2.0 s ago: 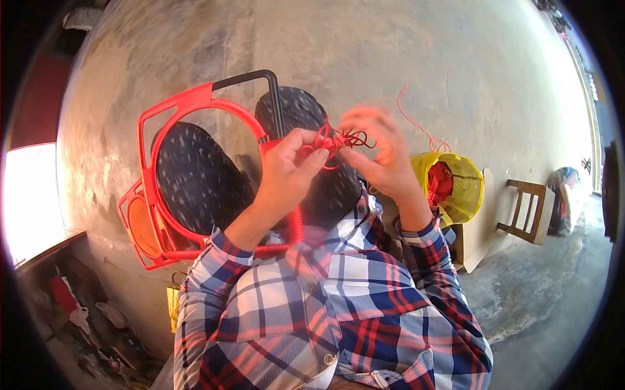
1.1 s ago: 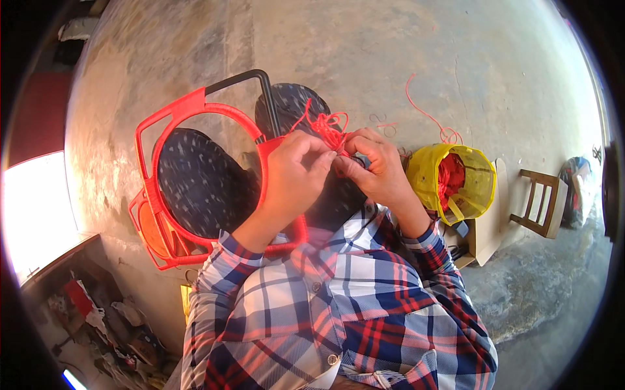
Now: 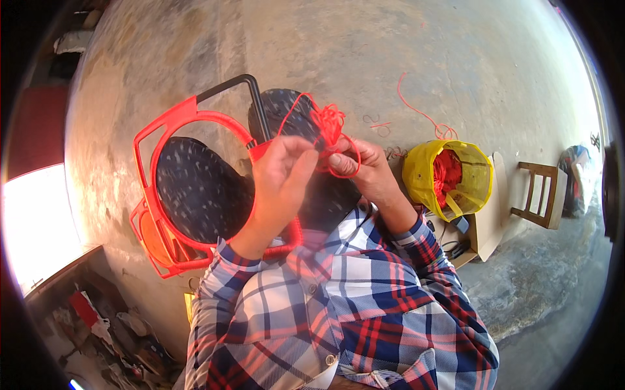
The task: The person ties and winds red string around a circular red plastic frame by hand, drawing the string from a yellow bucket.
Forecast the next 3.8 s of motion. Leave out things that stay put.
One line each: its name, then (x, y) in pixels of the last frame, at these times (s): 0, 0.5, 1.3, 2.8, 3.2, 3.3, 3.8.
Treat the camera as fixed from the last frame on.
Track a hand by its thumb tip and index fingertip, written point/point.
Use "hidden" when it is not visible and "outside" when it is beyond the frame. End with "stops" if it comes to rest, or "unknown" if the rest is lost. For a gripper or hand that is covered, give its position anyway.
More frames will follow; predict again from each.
red string bundle: (329, 129) (292, 134) (330, 156) (344, 166) (335, 162) (340, 161) (346, 155)
left hand: (313, 152)/(313, 148) (291, 142)/(293, 136) (323, 161)/(330, 132) (339, 169)/(335, 142) (336, 168)/(333, 148) (334, 162)/(330, 156) (327, 155)/(325, 158)
right hand: (332, 158)/(326, 157) (373, 137)/(369, 125) (347, 156)/(344, 167) (357, 153)/(355, 164) (355, 153)/(354, 161) (354, 152)/(350, 156) (371, 151)/(364, 130)

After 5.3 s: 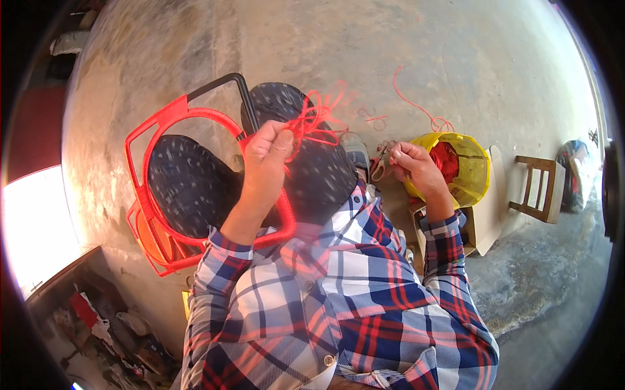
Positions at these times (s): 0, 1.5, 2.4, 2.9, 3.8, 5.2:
red string bundle: (309, 123) (324, 142) (327, 138) (334, 133) (332, 136) (370, 121)
left hand: (286, 129)/(292, 134) (305, 148)/(303, 126) (329, 155)/(325, 147) (297, 135)/(297, 133) (290, 131)/(289, 133) (305, 144)/(302, 127)
right hand: (395, 153)/(392, 162) (377, 137)/(380, 126) (336, 158)/(331, 162) (390, 119)/(381, 121) (450, 114)/(443, 109) (395, 107)/(394, 108)

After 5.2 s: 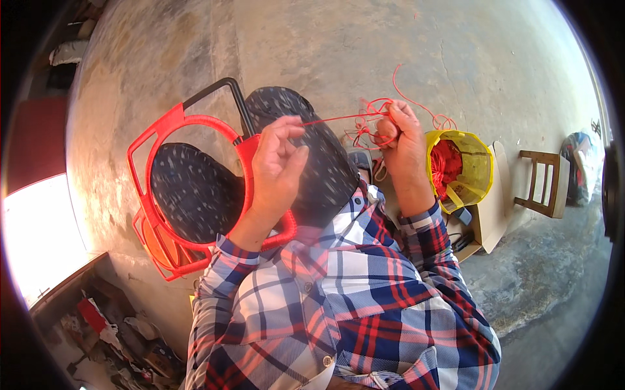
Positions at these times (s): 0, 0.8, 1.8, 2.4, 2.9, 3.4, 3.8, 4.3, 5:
red string bundle: (369, 123) (335, 154) (364, 126) (379, 139) (363, 128) (363, 131) (342, 136) (328, 107) (323, 140)
left hand: (305, 148)/(301, 131) (314, 155)/(315, 153) (309, 158)/(304, 151) (329, 169)/(329, 163) (359, 165)/(360, 157) (370, 137)/(389, 158) (347, 157)/(372, 175) (336, 137)/(363, 135) (323, 169)/(354, 179)
right hand: (394, 107)/(393, 109) (351, 156)/(345, 124) (416, 99)/(396, 103) (437, 102)/(420, 104) (360, 158)/(344, 158) (365, 161)/(361, 161) (374, 127)/(366, 142) (366, 124)/(362, 142) (379, 120)/(372, 135)

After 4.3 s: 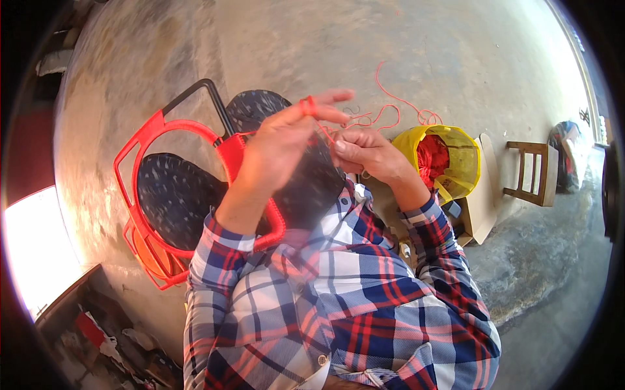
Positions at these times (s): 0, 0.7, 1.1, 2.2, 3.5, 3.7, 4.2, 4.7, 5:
red string bundle: (311, 107) (307, 141) (316, 152) (323, 178) (305, 129) (308, 127) (302, 124) (314, 128) (324, 139)
left hand: (320, 137)/(347, 135) (308, 171)/(340, 179) (324, 180)/(352, 180) (314, 189)/(338, 199) (296, 140)/(335, 134) (296, 135)/(328, 108) (289, 134)/(299, 125) (302, 143)/(315, 139) (303, 139)/(308, 106)
right hand: (350, 123)/(346, 142) (363, 118)/(357, 134) (351, 121)/(349, 137) (339, 140)/(336, 156) (327, 149)/(322, 163) (330, 144)/(319, 155) (334, 147)/(321, 143) (328, 135)/(323, 135) (342, 133)/(341, 129)

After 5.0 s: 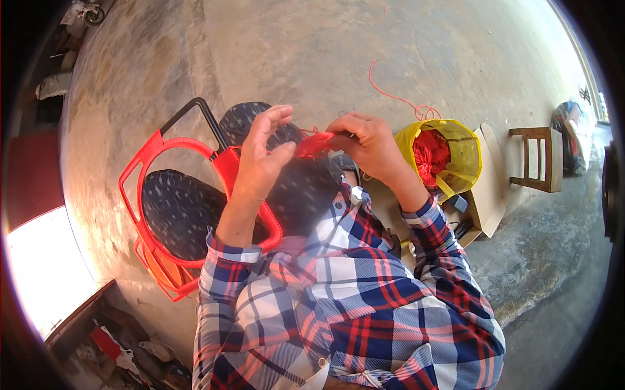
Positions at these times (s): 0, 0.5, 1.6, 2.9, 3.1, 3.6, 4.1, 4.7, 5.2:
red string bundle: (314, 145) (277, 137) (272, 157) (278, 137) (288, 140) (253, 143) (261, 151) (257, 151) (281, 164)
thin dark rubber band: hidden (346, 120) (341, 130) (328, 151) (324, 159) (361, 142) (297, 161) hidden hidden
left hand: (292, 148)/(295, 115) (295, 136)/(301, 148) (292, 152)/(299, 158) (307, 141)/(308, 141) (318, 149)/(316, 144) (279, 152)/(274, 147) (284, 165)/(279, 159) (279, 160)/(277, 157) (281, 172)/(278, 155)
right hand: (332, 138)/(330, 134) (347, 108)/(343, 105) (340, 134)/(346, 137) (345, 157)/(343, 155) (337, 162)/(336, 160) (369, 126)/(366, 128) (306, 149)/(301, 138) (297, 175)/(278, 164) (298, 163)/(287, 147)

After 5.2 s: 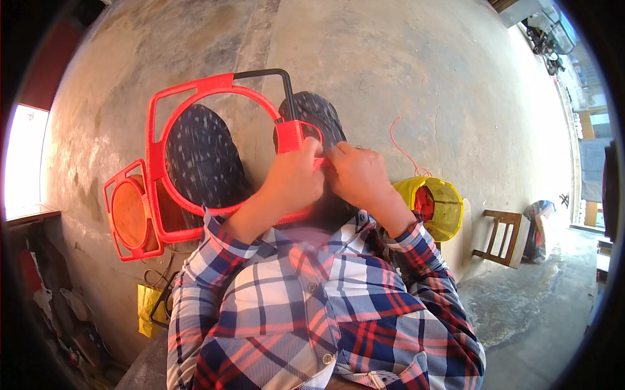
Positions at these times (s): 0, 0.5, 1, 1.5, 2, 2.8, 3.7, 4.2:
red string bundle: (319, 162) (326, 146) (324, 171) (340, 177) (338, 146) (330, 150) (334, 170) (345, 174)
red and black frame with circular ring: (226, 150) (226, 150) (226, 150) (226, 150) (226, 150) (222, 164) (231, 172) (225, 165)
left hand: (317, 168)/(321, 153) (319, 150)/(321, 150) (329, 174)/(324, 177) (328, 178)/(323, 179) (320, 160)/(320, 153) (275, 165)/(286, 173) (286, 170)/(285, 180) (277, 159)/(288, 158)
right hand: (334, 168)/(330, 150) (341, 159)/(336, 166) (335, 159)/(336, 157) (340, 155)/(340, 160) (354, 140)/(337, 135) (313, 155)/(323, 167) (321, 178)/(332, 186) (356, 174)/(343, 166)

